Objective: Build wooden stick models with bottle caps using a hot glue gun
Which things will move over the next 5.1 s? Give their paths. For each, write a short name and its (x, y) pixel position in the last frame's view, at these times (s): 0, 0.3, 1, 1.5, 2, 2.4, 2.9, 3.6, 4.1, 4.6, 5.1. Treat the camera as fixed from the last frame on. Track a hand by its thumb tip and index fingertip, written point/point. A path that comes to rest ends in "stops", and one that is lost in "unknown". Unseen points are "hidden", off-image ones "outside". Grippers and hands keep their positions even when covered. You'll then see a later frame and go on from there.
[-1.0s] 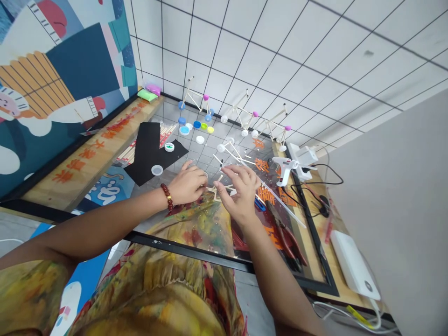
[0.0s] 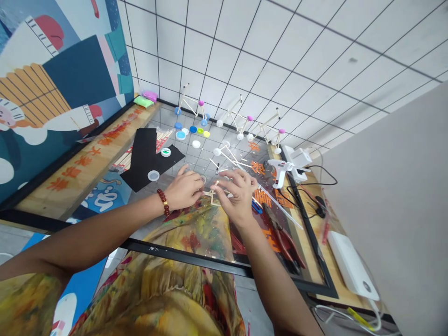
wooden stick frame with white bottle cap: (213, 195) (217, 193) (212, 181) (189, 184) (190, 187) (188, 181) (202, 171) (208, 173) (211, 176) (210, 175) (214, 175)
left hand: (203, 191)/(201, 194) (203, 193)/(202, 193) (197, 176)/(195, 180) (188, 162)/(184, 166) (175, 211)/(174, 192) (161, 200)/(159, 191) (201, 186)/(199, 170) (209, 172)/(210, 171) (213, 177)/(213, 176) (212, 175)/(211, 174) (217, 191)/(217, 169)
right hand: (216, 185)/(215, 182) (263, 183)/(263, 170) (251, 184)/(252, 177) (247, 184)/(246, 182) (212, 195)/(208, 189) (198, 194)/(196, 193) (206, 191)/(199, 193) (228, 190)/(230, 181) (227, 192)/(228, 187) (232, 189)/(231, 188) (234, 188)/(233, 190)

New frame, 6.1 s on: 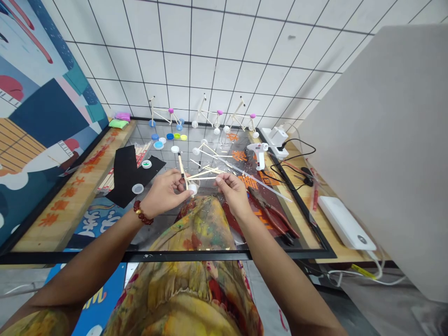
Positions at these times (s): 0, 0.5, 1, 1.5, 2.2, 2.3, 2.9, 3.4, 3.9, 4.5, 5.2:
wooden stick frame with white bottle cap: (190, 176) (195, 174) (196, 173) (196, 171) (195, 169) (195, 170) (196, 172) (196, 171) (194, 169) (170, 161) (173, 168)
left hand: (192, 190)/(191, 183) (192, 188)/(190, 180) (194, 188)/(192, 164) (193, 183)/(189, 163) (192, 182)/(189, 164) (192, 182)/(189, 164) (194, 185)/(190, 164) (193, 184)/(191, 164) (192, 183)/(189, 164) (171, 161)/(167, 163) (170, 170)/(159, 160)

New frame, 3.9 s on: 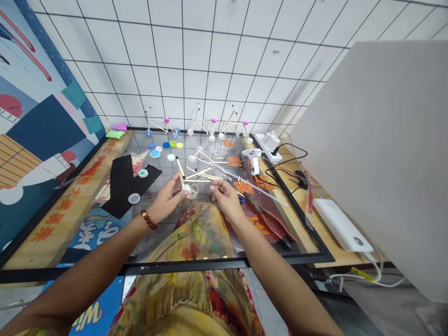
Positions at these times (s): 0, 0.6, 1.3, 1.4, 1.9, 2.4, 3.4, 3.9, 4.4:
wooden stick frame with white bottle cap: (189, 177) (165, 170) (169, 177) (167, 177) stops
left hand: (188, 190)/(185, 172) (167, 170)/(163, 171) (166, 179)/(156, 168) (164, 179)/(156, 169) (145, 167)/(150, 167) (145, 170)/(140, 159) (149, 174)/(145, 170) (150, 171)/(147, 169) (186, 195)/(189, 187)
right hand: (208, 186)/(211, 184) (208, 187)/(210, 185) (208, 188)/(209, 186) (208, 188)/(209, 187) (207, 188)/(209, 189) (209, 177)/(213, 180) (159, 187)/(163, 189) (221, 177)/(218, 179) (218, 182)/(213, 183)

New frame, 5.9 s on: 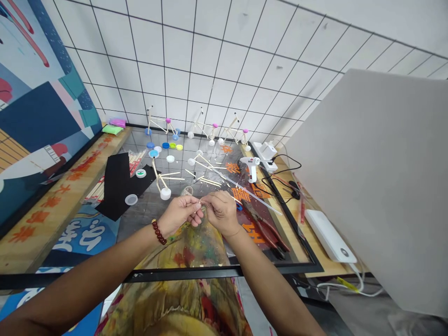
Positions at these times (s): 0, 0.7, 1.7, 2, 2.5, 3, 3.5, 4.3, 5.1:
blue utility knife: (238, 205) (231, 198) (207, 199) (206, 201) (206, 202) (207, 205) (208, 204) (219, 193) (220, 200)
left hand: (207, 204)/(201, 208) (206, 203)/(204, 206) (200, 200)/(198, 198) (198, 201)/(197, 197) (198, 202)/(199, 200) (196, 203)/(201, 204) (196, 203)/(201, 204) (203, 201)/(203, 197) (198, 196)/(193, 195)
right hand: (206, 199)/(201, 203) (220, 193)/(218, 196) (205, 203)/(199, 199) (205, 205)/(200, 202) (206, 206)/(202, 210) (205, 208)/(204, 212) (206, 208)/(203, 210) (218, 195)/(212, 195) (209, 201)/(211, 199)

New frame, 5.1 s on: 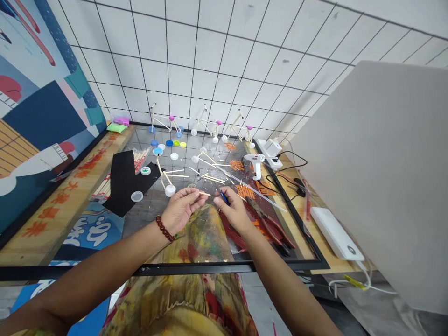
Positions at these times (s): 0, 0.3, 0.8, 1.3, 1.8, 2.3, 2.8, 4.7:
short wooden stick: (204, 193) (209, 202) (204, 196) (203, 196) (205, 197) (204, 195) (205, 198) (201, 206)
blue utility knife: (224, 197) (224, 198) (222, 193) (217, 195) (224, 197) hidden hidden (240, 201)
left hand: (202, 192)/(197, 192) (213, 206)/(206, 206) (210, 199)/(209, 204) (210, 199)/(208, 203) (211, 200)/(209, 203) (210, 199)/(209, 203) (211, 201)/(210, 209) (165, 168)/(162, 175)
right hand: (214, 198)/(215, 196) (214, 198)/(216, 203) (218, 194)/(216, 195) (213, 198)/(213, 197) (218, 198)/(218, 196) (225, 189)/(222, 196) (219, 198)/(214, 189) (207, 205)/(205, 207)

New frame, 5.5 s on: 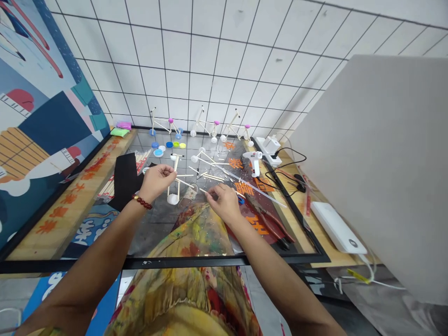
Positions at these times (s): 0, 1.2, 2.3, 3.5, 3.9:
wooden stick frame with white bottle cap: (177, 182) (192, 179) (192, 179) (198, 178) (198, 178)
left hand: (176, 174)/(174, 174) (188, 179)/(186, 179) (192, 189)/(192, 171) (196, 191)/(196, 176) (196, 190)/(195, 175)

